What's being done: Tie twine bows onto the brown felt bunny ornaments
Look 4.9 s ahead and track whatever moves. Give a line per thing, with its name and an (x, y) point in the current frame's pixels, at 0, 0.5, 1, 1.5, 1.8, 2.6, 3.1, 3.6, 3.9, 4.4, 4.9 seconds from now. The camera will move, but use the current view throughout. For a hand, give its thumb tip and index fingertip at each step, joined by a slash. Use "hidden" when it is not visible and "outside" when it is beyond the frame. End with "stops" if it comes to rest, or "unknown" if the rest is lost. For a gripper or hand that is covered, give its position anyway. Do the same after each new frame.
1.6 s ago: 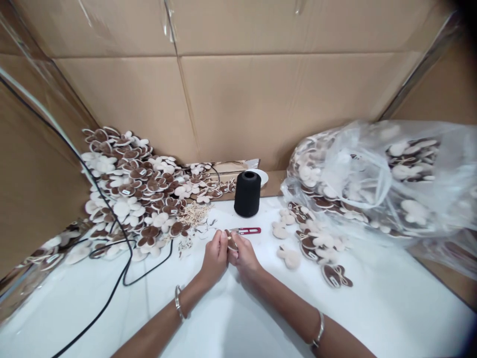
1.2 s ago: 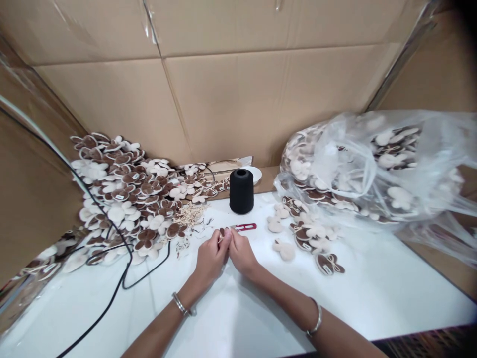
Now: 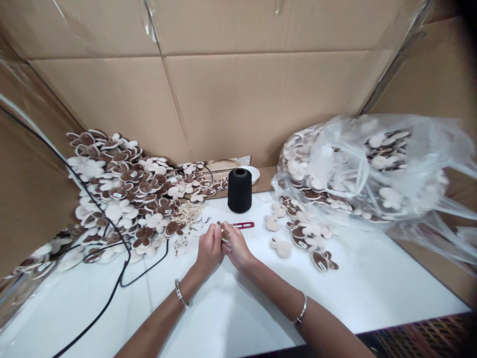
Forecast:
left hand: (218, 229)/(219, 240) (215, 233)/(217, 234) (213, 230)/(217, 231) (220, 238)/(227, 232) (219, 238)/(223, 238) (217, 238)/(224, 237) (215, 232)/(220, 232) (225, 234)/(213, 241) (226, 234)/(216, 246) stops
right hand: (222, 221)/(224, 232) (223, 225)/(222, 229) (220, 231)/(224, 229) (228, 239)/(226, 239) (226, 235)/(229, 235) (221, 227)/(225, 240) (222, 224)/(225, 235) (227, 228)/(225, 233) (223, 232)/(222, 234) (224, 228)/(224, 239) (222, 224)/(226, 241)

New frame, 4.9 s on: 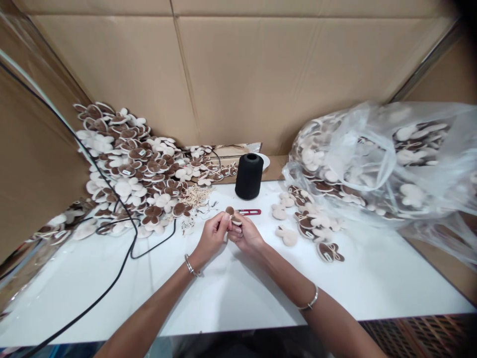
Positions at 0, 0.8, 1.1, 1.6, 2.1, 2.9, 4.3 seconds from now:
brown felt bunny ornament: (233, 217) (233, 214) (245, 207) (231, 214) (231, 214) (231, 212) (226, 213)
left hand: (230, 216)/(228, 230) (226, 210)/(223, 225) (189, 192)/(189, 206) (189, 189)/(189, 194) (228, 204)/(228, 212) (228, 210)/(225, 212) (231, 216)/(228, 211)
right hand: (231, 208)/(234, 225) (230, 211)/(234, 218) (244, 204)/(250, 216) (232, 209)/(236, 219) (233, 206)/(234, 217) (232, 211)/(236, 214) (235, 214)/(232, 209)

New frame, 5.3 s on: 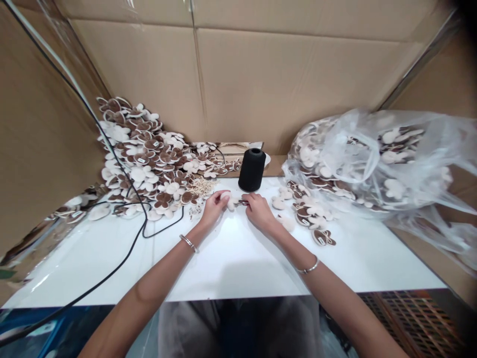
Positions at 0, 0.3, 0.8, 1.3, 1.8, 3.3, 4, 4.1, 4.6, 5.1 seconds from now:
red thread snips: (244, 202) (249, 202) (251, 196) (252, 195) (250, 198) (248, 198) (243, 205) stops
left hand: (231, 196)/(229, 192) (228, 194)/(226, 190) (230, 198)/(228, 188) (230, 200)/(231, 196) (236, 202)/(232, 199) (230, 196)/(225, 199) (233, 199)/(226, 204) stops
right hand: (251, 206)/(242, 199) (258, 209)/(250, 205) (245, 198)/(246, 198) (243, 199)/(244, 198) (239, 201)/(239, 200) (240, 200)/(241, 198) (245, 202)/(248, 215) stops

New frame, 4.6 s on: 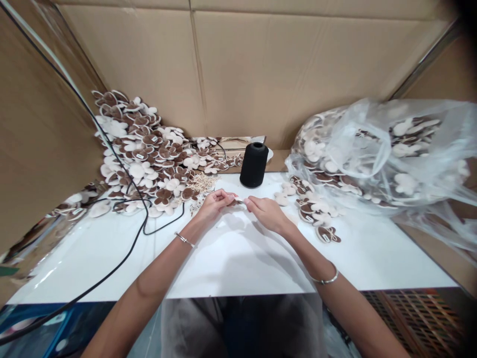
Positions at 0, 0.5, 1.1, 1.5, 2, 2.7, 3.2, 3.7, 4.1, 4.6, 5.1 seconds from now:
red thread snips: (245, 202) (247, 203) (246, 202) (244, 205) (241, 206) (242, 202) (254, 196) (264, 195) stops
left hand: (235, 197)/(228, 201) (236, 198)/(228, 201) (236, 198)/(228, 202) (235, 197)/(228, 201) (234, 196)/(226, 202) (233, 195)/(226, 200) (232, 192)/(227, 196) (235, 195)/(229, 196) (234, 200)/(239, 199) (237, 202)/(238, 201) (234, 197)/(234, 200)
right hand: (246, 200)/(251, 212) (247, 200)/(252, 213) (246, 200)/(251, 213) (246, 199)/(248, 213) (244, 198)/(245, 211) (244, 195)/(246, 208) (253, 197)/(256, 199) (240, 202)/(238, 204) stops

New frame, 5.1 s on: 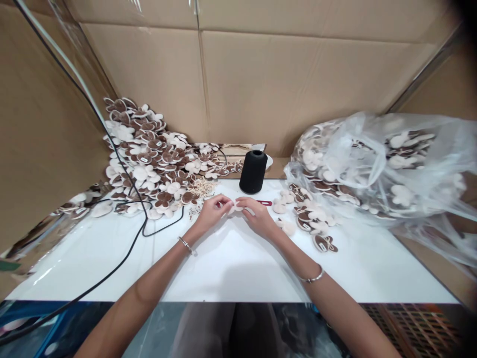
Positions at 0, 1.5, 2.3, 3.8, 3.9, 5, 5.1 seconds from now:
brown felt bunny ornament: (235, 208) (235, 212) (235, 213) (248, 208) (252, 207) (234, 214) (235, 211)
left hand: (233, 202)/(232, 205) (234, 202)/(232, 207) (235, 209)/(233, 218) (234, 202)/(232, 210) (230, 199)/(228, 207) (233, 201)/(231, 204) (235, 202)/(232, 203)
right hand: (244, 210)/(236, 208) (242, 211)/(237, 207) (238, 208)/(237, 207) (249, 210)/(251, 203) (252, 208)/(254, 201) (234, 213)/(237, 215) (236, 209)/(239, 214)

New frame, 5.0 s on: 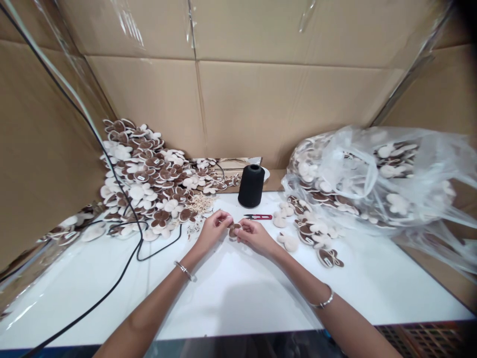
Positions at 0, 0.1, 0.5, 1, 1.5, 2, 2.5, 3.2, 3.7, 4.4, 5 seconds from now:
left hand: (233, 218)/(230, 220) (235, 218)/(232, 219) (240, 224)/(236, 222) (238, 222)/(235, 214) (239, 223)/(233, 225) (239, 224)/(235, 216) (239, 224)/(233, 224) (235, 223)/(233, 224) (232, 228)/(231, 227) (234, 232)/(233, 217) (227, 216)/(224, 214)
right hand: (235, 230)/(237, 232) (237, 226)/(239, 230) (240, 222)/(242, 231) (242, 218)/(245, 226) (239, 222)/(240, 227) (242, 218)/(244, 225) (238, 221)/(239, 228) (237, 227)/(236, 227) (238, 230)/(233, 228) (237, 230)/(236, 227) (237, 230)/(231, 230)

